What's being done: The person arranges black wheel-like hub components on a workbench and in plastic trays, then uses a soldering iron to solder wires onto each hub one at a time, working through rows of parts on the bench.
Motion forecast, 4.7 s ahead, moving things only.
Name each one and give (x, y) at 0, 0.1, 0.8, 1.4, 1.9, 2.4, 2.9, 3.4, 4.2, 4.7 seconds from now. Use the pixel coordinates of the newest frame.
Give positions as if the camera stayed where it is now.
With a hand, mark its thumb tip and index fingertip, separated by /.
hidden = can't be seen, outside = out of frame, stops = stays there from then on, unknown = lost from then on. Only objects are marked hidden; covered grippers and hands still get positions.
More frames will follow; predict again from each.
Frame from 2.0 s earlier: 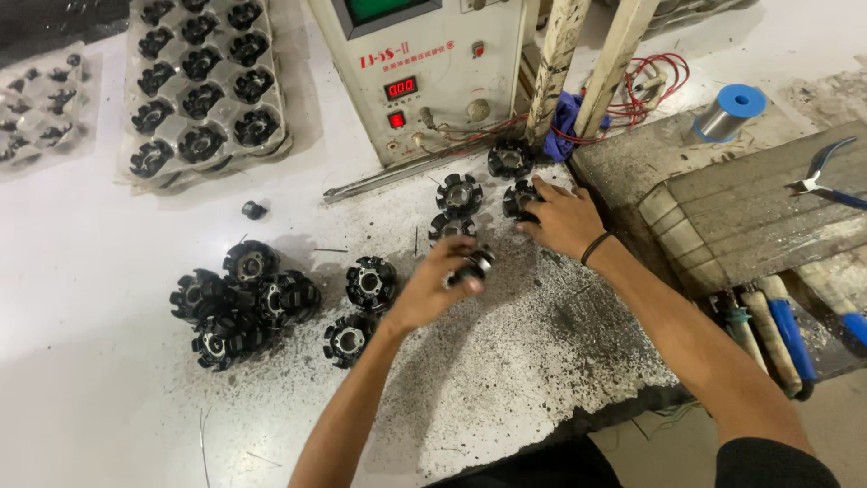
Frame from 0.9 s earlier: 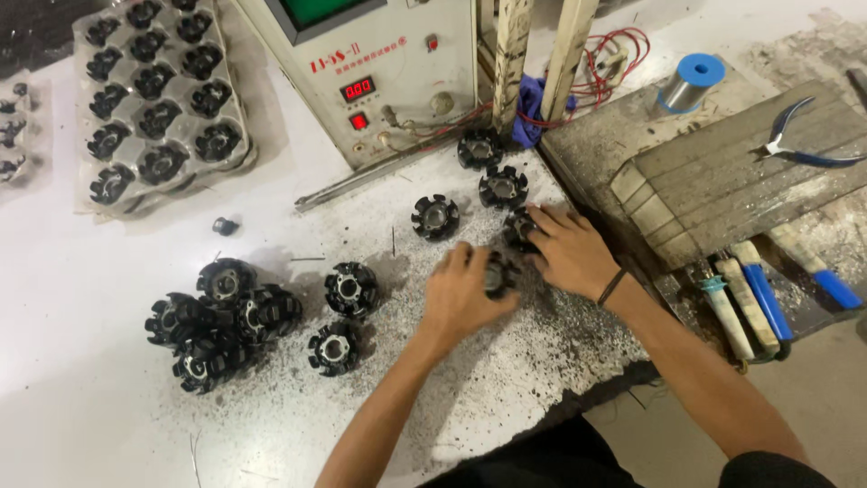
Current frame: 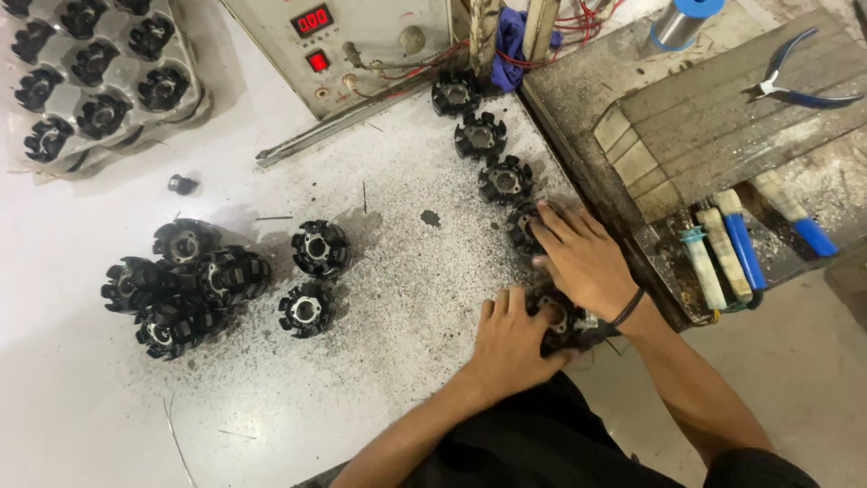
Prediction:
black hub: (553, 314) (553, 308) (557, 278) stops
black hub: (318, 248) (318, 248) (319, 243) (420, 209) (400, 149) (404, 116) stops
black hub: hidden hidden hidden (332, 242) (437, 213) (425, 161) stops
black hub: (306, 310) (306, 310) (306, 310) (306, 310) (306, 310) (306, 310) (342, 296) (453, 228) (451, 205) (453, 202)
black hub: (224, 278) (224, 278) (224, 278) (224, 278) (224, 278) (224, 278) (224, 278) (224, 278) (225, 267) (388, 268)
left hand: (570, 358)/(546, 319) (554, 316)/(543, 288) (360, 242)/(313, 231) (376, 244)/(346, 233) (415, 174)/(406, 148) (412, 143)/(404, 113) (375, 304)/(347, 275) (436, 190)/(427, 164) (263, 243)/(218, 261) (411, 304)/(404, 271)
right hand: (540, 263)/(539, 227) (551, 284)/(549, 252) (546, 300)/(566, 276) (427, 237)/(443, 214) (459, 245)/(458, 216) (437, 206)/(449, 173) (444, 193)/(447, 163) (473, 262)/(469, 235) (467, 237)/(472, 203) (463, 230)/(469, 205)

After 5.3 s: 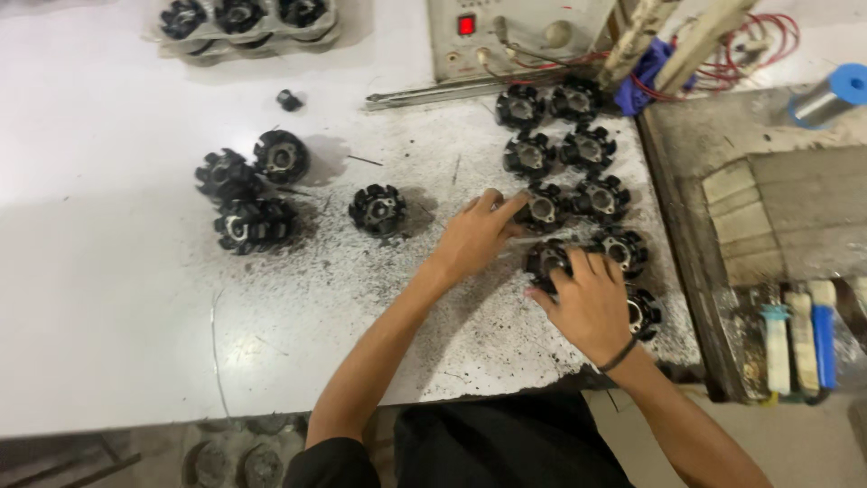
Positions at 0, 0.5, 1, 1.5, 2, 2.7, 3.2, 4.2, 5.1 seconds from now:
black hub: (378, 209) (479, 278) (561, 323) stops
black hub: hidden (378, 214) (378, 214) (445, 255) (460, 178) (470, 121) stops
black hub: (240, 228) (240, 228) (240, 228) (240, 228) (366, 225) (476, 185) (477, 171) (476, 166) (476, 164)
black hub: (280, 156) (280, 156) (280, 156) (280, 156) (280, 156) (280, 156) (280, 156) (449, 227) (484, 217)
black hub: hidden hidden hidden hidden hidden hidden hidden (365, 186) (476, 287)
left hand: (514, 225)/(518, 194) (483, 314)/(482, 289) (543, 293)/(553, 264) (429, 266)/(416, 237) (389, 257)/(377, 238) (476, 150)/(471, 126) (381, 139)/(360, 104) (443, 260)/(452, 235) (425, 230)/(408, 210)
right hand: (534, 298)/(557, 274) (549, 293)/(556, 269) (549, 357)/(564, 332) (469, 293)/(470, 247) (466, 201)/(463, 166) (468, 219)/(491, 200) (482, 226)/(496, 195) (482, 199)/(491, 181) (484, 299)/(488, 270)

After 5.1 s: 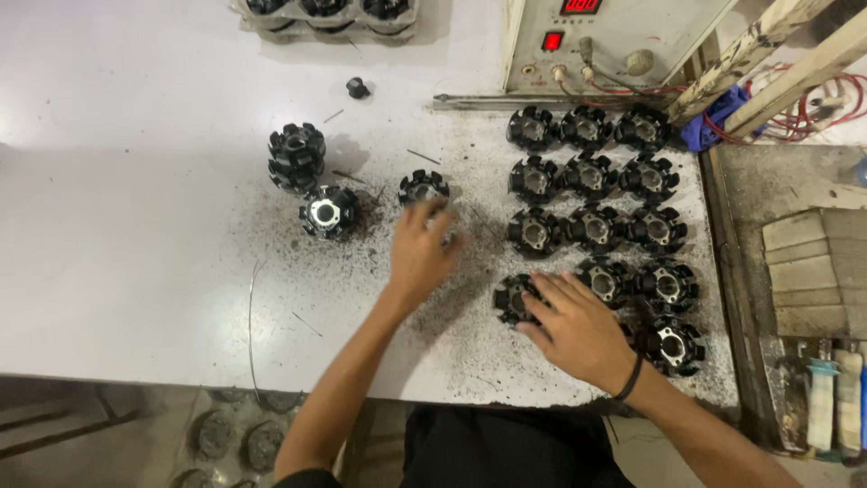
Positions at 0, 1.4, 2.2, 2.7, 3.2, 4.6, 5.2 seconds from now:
black hub: (423, 192) (540, 351) (530, 349) stops
black hub: (325, 213) (325, 213) (385, 209) (467, 149) (482, 133) (478, 126) (478, 126)
black hub: hidden hidden (383, 233) (482, 226) (484, 184) (481, 172) (481, 172)
black hub: (295, 146) (295, 146) (295, 146) (295, 146) (295, 146) (477, 233) (480, 227)
black hub: hidden hidden hidden hidden hidden (421, 253) (474, 283)
black hub: hidden hidden hidden hidden hidden (359, 182) (392, 235)
left hand: (471, 236)/(457, 213) (504, 253)/(507, 215) (402, 253)/(367, 196) (477, 258)/(481, 229) (492, 156)/(490, 132) (431, 285)/(410, 232) (411, 260)/(395, 246)
right hand: (522, 312)/(529, 285) (532, 377)/(552, 344) (403, 235)/(374, 185) (473, 183)/(473, 158) (467, 207)/(494, 196) (479, 262)/(490, 236) (477, 320)/(483, 287)

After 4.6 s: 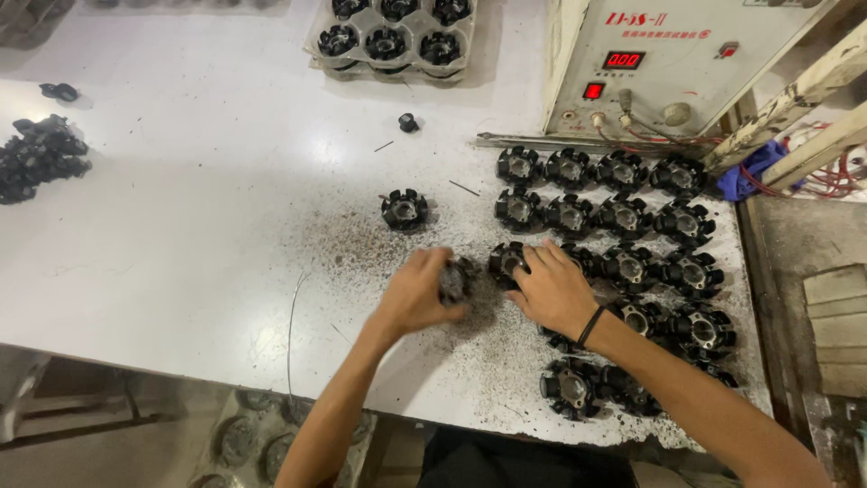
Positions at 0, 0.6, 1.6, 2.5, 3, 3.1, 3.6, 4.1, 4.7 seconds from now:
black hub: (454, 281) (503, 314) stops
black hub: (404, 209) (430, 260) (508, 378) stops
left hand: (463, 311)/(446, 259) (445, 286)/(431, 271) (510, 333)/(509, 303) (250, 199)/(199, 170) (210, 235)/(132, 231) (213, 238)/(134, 230) (299, 216)/(241, 194) (302, 201)/(235, 173) (352, 254)/(350, 233)
right hand: (511, 293)/(523, 269) (507, 350)/(514, 318) (527, 272)/(520, 260) (520, 195)/(522, 158) (524, 196)/(525, 159) (520, 198)/(523, 159) (518, 197)/(520, 158) (520, 198)/(521, 162) (520, 202)/(520, 168)

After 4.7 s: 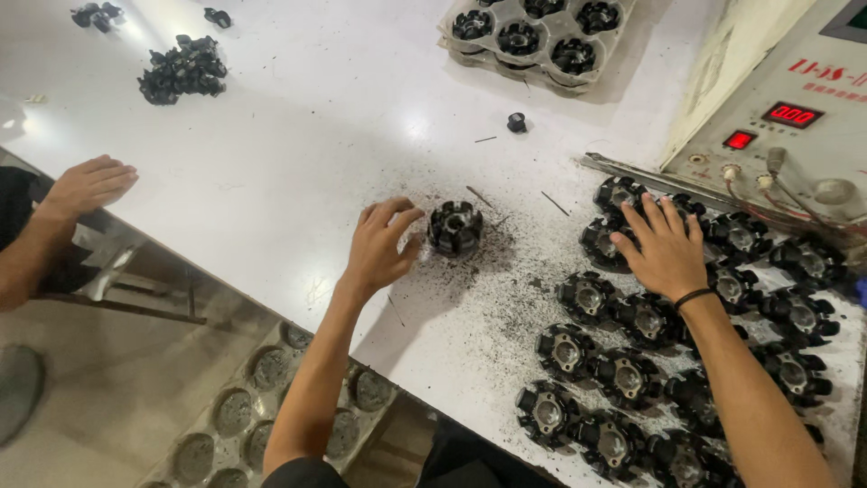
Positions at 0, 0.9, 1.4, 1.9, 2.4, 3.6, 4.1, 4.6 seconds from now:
black hub: (455, 224) (479, 226) (550, 211) (558, 219) stops
black hub: hidden (473, 238) (481, 238) (532, 288) (535, 269) stops
black hub: hidden hidden hidden (482, 242) (512, 319) stops
left hand: (427, 237)/(432, 217) (487, 259)/(456, 191) (488, 267)/(478, 242) (490, 267)/(482, 241) (486, 298)/(489, 265) (486, 403)/(485, 414) outside outside
right hand: (612, 237)/(623, 201) (489, 254)/(500, 230) (528, 229)/(561, 220) (528, 307)/(543, 272) (514, 341)/(525, 316) outside outside outside

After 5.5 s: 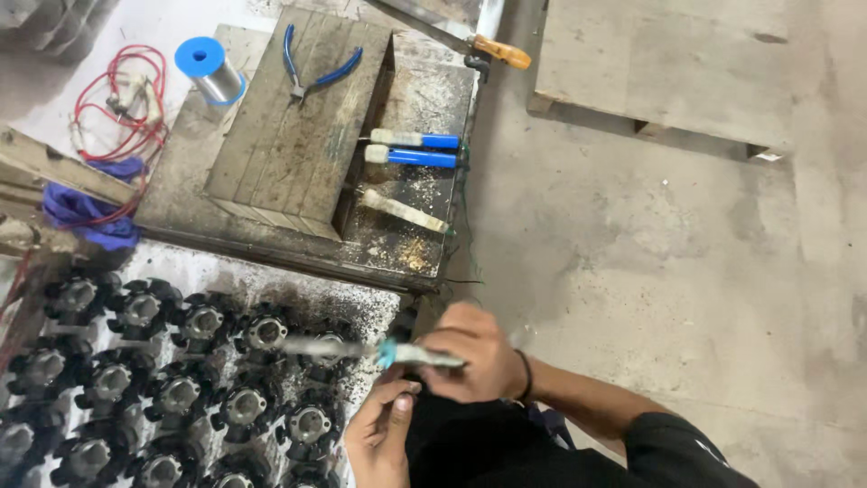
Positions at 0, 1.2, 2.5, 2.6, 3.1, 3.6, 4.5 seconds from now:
white soldering iron with teal collar: (410, 355) (455, 325) (399, 293) (390, 290) (349, 297) (298, 284) (224, 288)
left hand: (406, 398)/(411, 385) (332, 391)/(322, 379) (194, 453)/(162, 456) (213, 402)/(195, 369) (287, 371)/(285, 352) (266, 376)/(267, 364) (241, 349)/(231, 329)
right hand: (421, 367)/(424, 345) (457, 331)/(439, 321) (407, 287)/(396, 287) (401, 288)/(388, 286) (363, 286)/(357, 281) (306, 276)/(308, 269) (243, 286)/(242, 271)

